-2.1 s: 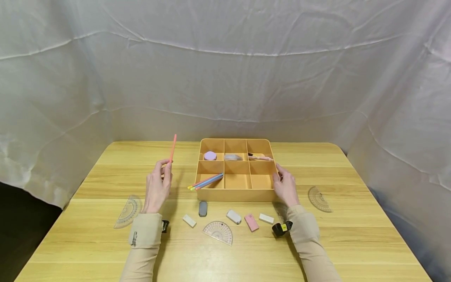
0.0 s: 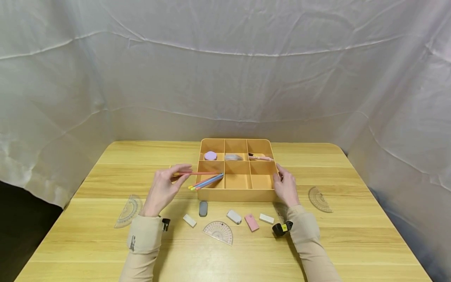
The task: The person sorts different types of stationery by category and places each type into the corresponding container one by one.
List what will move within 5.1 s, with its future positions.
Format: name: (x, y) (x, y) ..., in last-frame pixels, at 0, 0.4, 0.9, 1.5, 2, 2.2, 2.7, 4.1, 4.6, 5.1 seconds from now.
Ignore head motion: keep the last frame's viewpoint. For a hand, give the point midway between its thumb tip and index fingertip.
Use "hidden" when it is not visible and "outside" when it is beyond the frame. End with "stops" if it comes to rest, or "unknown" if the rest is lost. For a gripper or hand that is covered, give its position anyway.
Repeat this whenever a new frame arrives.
red pencil: (199, 173) (199, 173) (202, 177) (205, 180) stops
yellow pencil: hidden (167, 175) (167, 175) (167, 175) (167, 175) (167, 175) (166, 179) (171, 177) (169, 171) (162, 167)
left hand: (192, 172) (193, 174) (196, 179) (187, 173) (168, 189) (167, 195) (165, 191) (164, 194) (165, 190) (158, 185)

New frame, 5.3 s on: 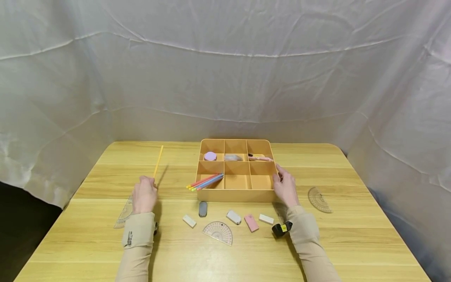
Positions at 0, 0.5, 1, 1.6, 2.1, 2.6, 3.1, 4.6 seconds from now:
yellow pencil: (158, 164) (165, 159) (176, 157) (195, 167) (201, 174) (203, 177) (205, 180) (209, 185)
left hand: (153, 182) (157, 169) (167, 165) (184, 172) (191, 175) (197, 177) (201, 180) (207, 182)

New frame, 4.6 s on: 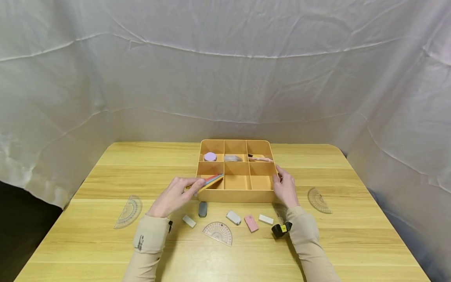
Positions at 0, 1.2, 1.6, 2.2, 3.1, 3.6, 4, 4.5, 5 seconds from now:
clear plastic protractor: (129, 212) (129, 212) hidden hidden hidden (165, 195) stops
left hand: (206, 182) (187, 176) (146, 190) (157, 196) (162, 195) (168, 194) (169, 193) (170, 192) (167, 188)

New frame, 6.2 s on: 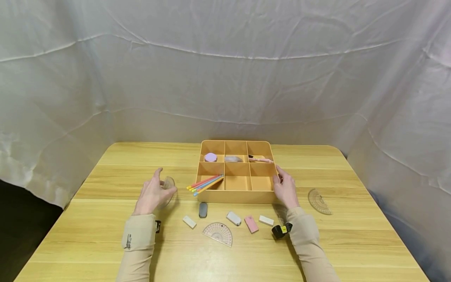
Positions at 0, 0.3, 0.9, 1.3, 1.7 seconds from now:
clear plastic protractor: (167, 192) (168, 190) (167, 177) (167, 173) (198, 159)
left hand: (169, 178) (169, 175) (167, 163) (168, 160) (198, 153)

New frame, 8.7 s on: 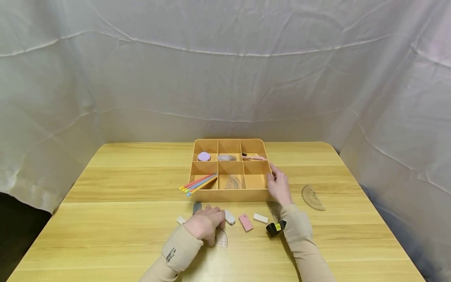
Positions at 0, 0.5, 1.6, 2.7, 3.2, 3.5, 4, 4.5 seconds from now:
clear plastic protractor: (219, 237) (219, 237) (219, 232) (221, 228) (223, 217) (225, 210) (225, 201) (229, 183)
left hand: (214, 236) (214, 236) (216, 235) (221, 230) (226, 219) (230, 211) (228, 203) (232, 181)

